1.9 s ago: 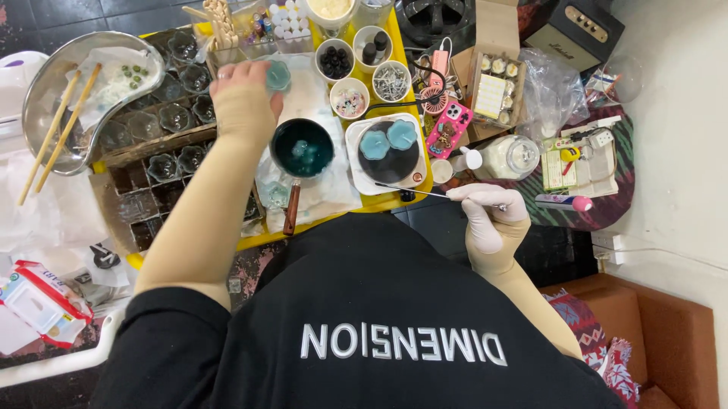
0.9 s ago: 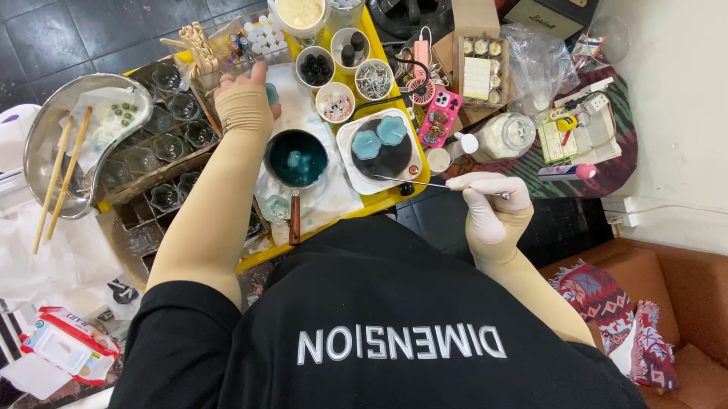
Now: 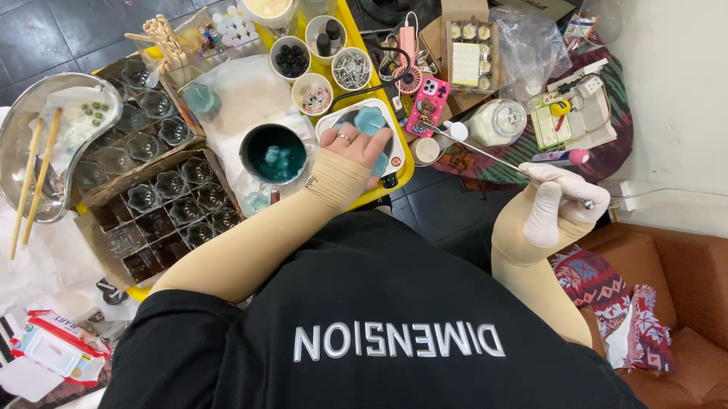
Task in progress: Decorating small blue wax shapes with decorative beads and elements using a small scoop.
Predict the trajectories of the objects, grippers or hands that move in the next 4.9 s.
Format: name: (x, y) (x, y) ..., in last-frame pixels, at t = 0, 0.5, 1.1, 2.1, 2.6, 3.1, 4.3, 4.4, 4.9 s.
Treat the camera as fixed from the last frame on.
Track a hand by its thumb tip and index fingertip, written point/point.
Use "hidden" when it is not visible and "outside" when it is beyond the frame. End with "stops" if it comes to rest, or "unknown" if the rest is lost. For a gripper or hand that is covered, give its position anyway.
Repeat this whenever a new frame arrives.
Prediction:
long thin metal scoop: (506, 164) (516, 161) (377, 177) (296, 222) (317, 199) (334, 196) (316, 198) (316, 207) (321, 218)
clear flower-shaped glass with wax residue: (257, 203) (257, 203) (257, 203) (244, 208) (254, 210) (276, 202) (302, 209) (299, 210) (292, 207)
left hand: (371, 186)/(388, 134) (386, 183)/(395, 126) (207, 198)/(194, 185) (240, 231)/(218, 206) (253, 235)/(231, 211) (282, 225)/(253, 202) (303, 236)/(279, 209) (300, 238)/(272, 208) (292, 231)/(268, 212)
right hand: (550, 179)/(566, 186) (558, 173)/(575, 178) (412, 177)/(426, 175) (324, 226)/(331, 227) (343, 199)/(352, 197) (365, 189)/(372, 185) (337, 180)/(343, 182) (339, 190)/(342, 194) (348, 212)/(354, 213)

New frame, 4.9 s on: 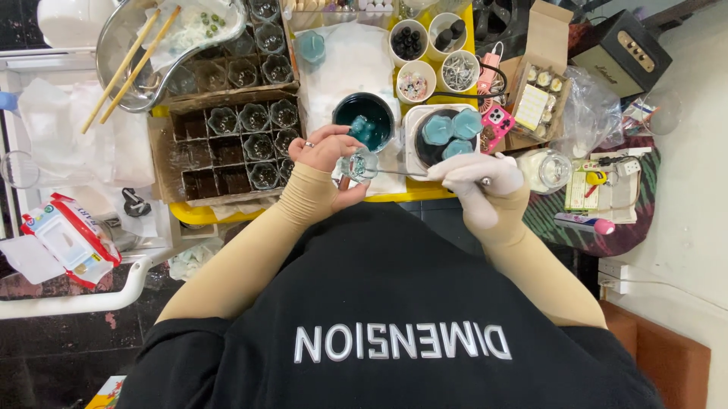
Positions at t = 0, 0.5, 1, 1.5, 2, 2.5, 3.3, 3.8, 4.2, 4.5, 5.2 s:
long thin metal scoop: (421, 175) (416, 178) (421, 169) (415, 167) (413, 160) (422, 153) (448, 139) (456, 142) (453, 148) (451, 148) (456, 135)
clear flower-shaped glass with wax residue: (359, 165) (356, 166) (359, 171) (362, 172) (360, 181) (360, 179) (374, 129) hidden hidden hidden hidden
left hand: (363, 184)/(354, 157) (365, 185)/(354, 155) (361, 191)/(354, 162) (365, 192)/(356, 159) (357, 203)/(360, 169) (359, 202)/(362, 167) (378, 158)/(381, 109) (373, 119)/(385, 104) (378, 127)/(398, 110) (385, 118)/(395, 112) (370, 131)/(393, 98)
right hand: (449, 178)/(457, 179) (440, 183)/(445, 182) (451, 164)/(460, 163) (443, 162)/(451, 163) (442, 149)/(450, 148) (450, 136)/(460, 133) (473, 146)/(481, 142) (476, 152)/(484, 149) (469, 160)/(474, 162) (467, 158)/(475, 156) (480, 143)/(487, 143)

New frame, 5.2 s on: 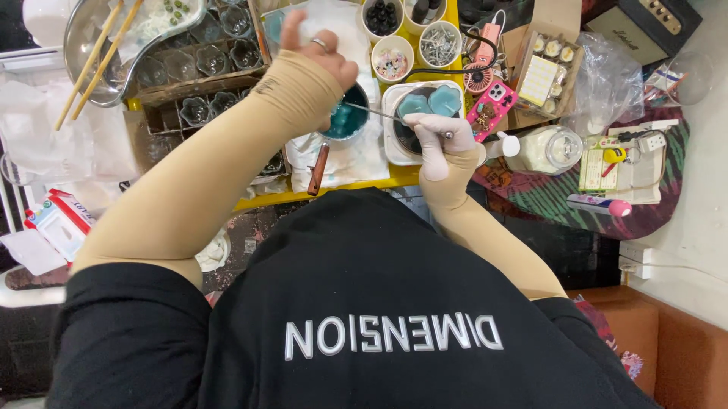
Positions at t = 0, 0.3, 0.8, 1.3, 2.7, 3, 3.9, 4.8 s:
long thin metal scoop: (392, 117) (379, 123) (346, 134) (346, 137) (537, 107) (496, 103) (467, 112) (484, 104)
clear flower-shaped glass with wax residue: hidden (263, 118) (201, 143) (213, 148) stops
left hand: (317, 117)/(336, 80) (265, 140)/(257, 107) (204, 152)/(170, 138) (203, 158)/(168, 139) (426, 144)/(418, 96) (425, 140)/(436, 96) (430, 143)/(435, 104) (427, 142)/(438, 102)
right hand: (419, 125)/(425, 124) (407, 134)/(409, 130) (370, 144)/(373, 141) (366, 147)/(367, 143) (566, 101)/(577, 99) (487, 105)/(497, 97) (463, 118)/(466, 111) (484, 104)/(482, 102)

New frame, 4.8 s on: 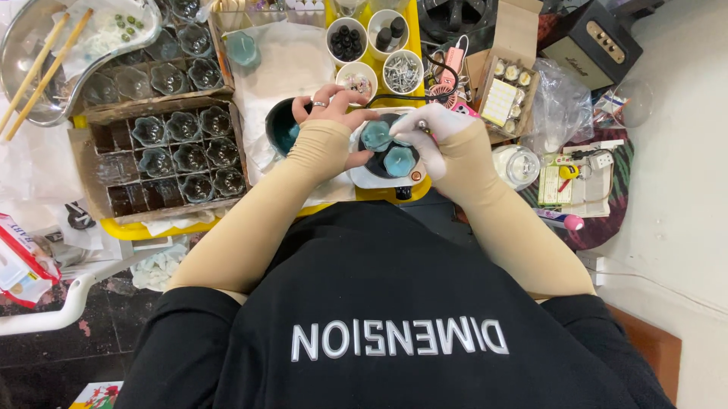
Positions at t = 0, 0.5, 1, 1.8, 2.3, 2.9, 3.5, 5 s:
long thin metal scoop: (404, 131) (406, 131) (401, 135) (416, 148) (398, 151) (400, 148) (393, 153) (391, 151)
right hand: (404, 131)/(402, 130) (411, 129)/(408, 126) (405, 135)/(400, 133) (433, 149)/(420, 150) (410, 152)/(396, 149) (409, 151)/(397, 145) (402, 155)/(390, 149) (398, 157)/(389, 153)

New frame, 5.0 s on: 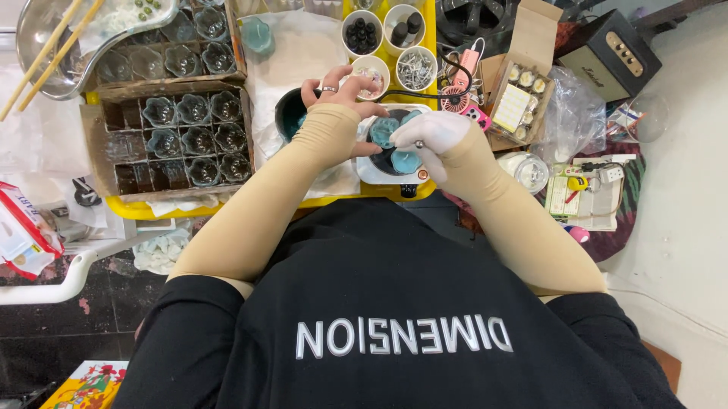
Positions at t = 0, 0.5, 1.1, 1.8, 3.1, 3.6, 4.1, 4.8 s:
long thin metal scoop: (405, 141) (446, 145) (442, 173) (428, 169) (430, 170) (423, 171) (435, 165) (436, 156)
left hand: (372, 156)/(383, 122) (372, 166)/(380, 102) (393, 175)/(394, 143) stops
right hand: (411, 147)/(403, 143) (458, 142)/(460, 150) (438, 173)/(444, 172) (423, 170)/(424, 164) (424, 173)/(430, 167) (416, 173)/(420, 169) (443, 166)/(433, 163) (446, 155)/(439, 154)

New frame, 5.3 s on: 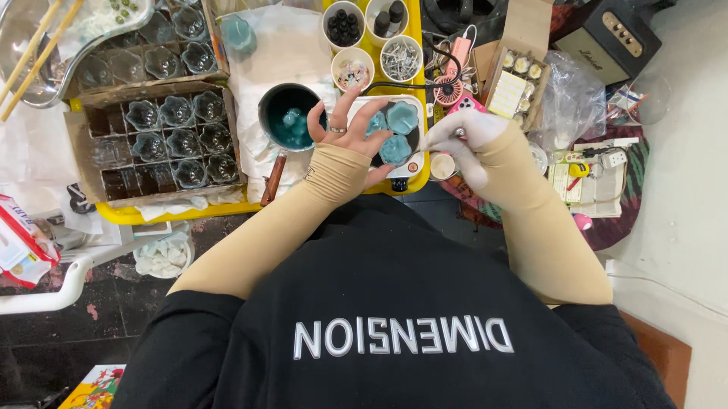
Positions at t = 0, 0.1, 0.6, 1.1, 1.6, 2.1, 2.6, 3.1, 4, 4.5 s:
long thin metal scoop: (429, 145) (428, 146) (424, 145) (416, 159) (430, 163) (417, 164) (418, 165) (428, 163) (424, 115) (418, 125)
left hand: (385, 171)/(385, 139) (385, 171)/(385, 139) (387, 170)/(383, 140) (389, 171)/(386, 140) (388, 172)/(388, 142) (390, 172)/(388, 141) (389, 174)/(389, 142) (390, 176)/(389, 137) (382, 115)/(380, 113) (380, 118)/(376, 118)
right hand: (441, 144)/(436, 139) (440, 143)/(431, 140) (442, 142)/(424, 139) (432, 161)/(420, 158) (453, 170)/(437, 168) (432, 173)/(419, 166) (434, 173)/(420, 165) (450, 168)/(433, 169) (431, 116)/(437, 113) (414, 128)/(421, 122)

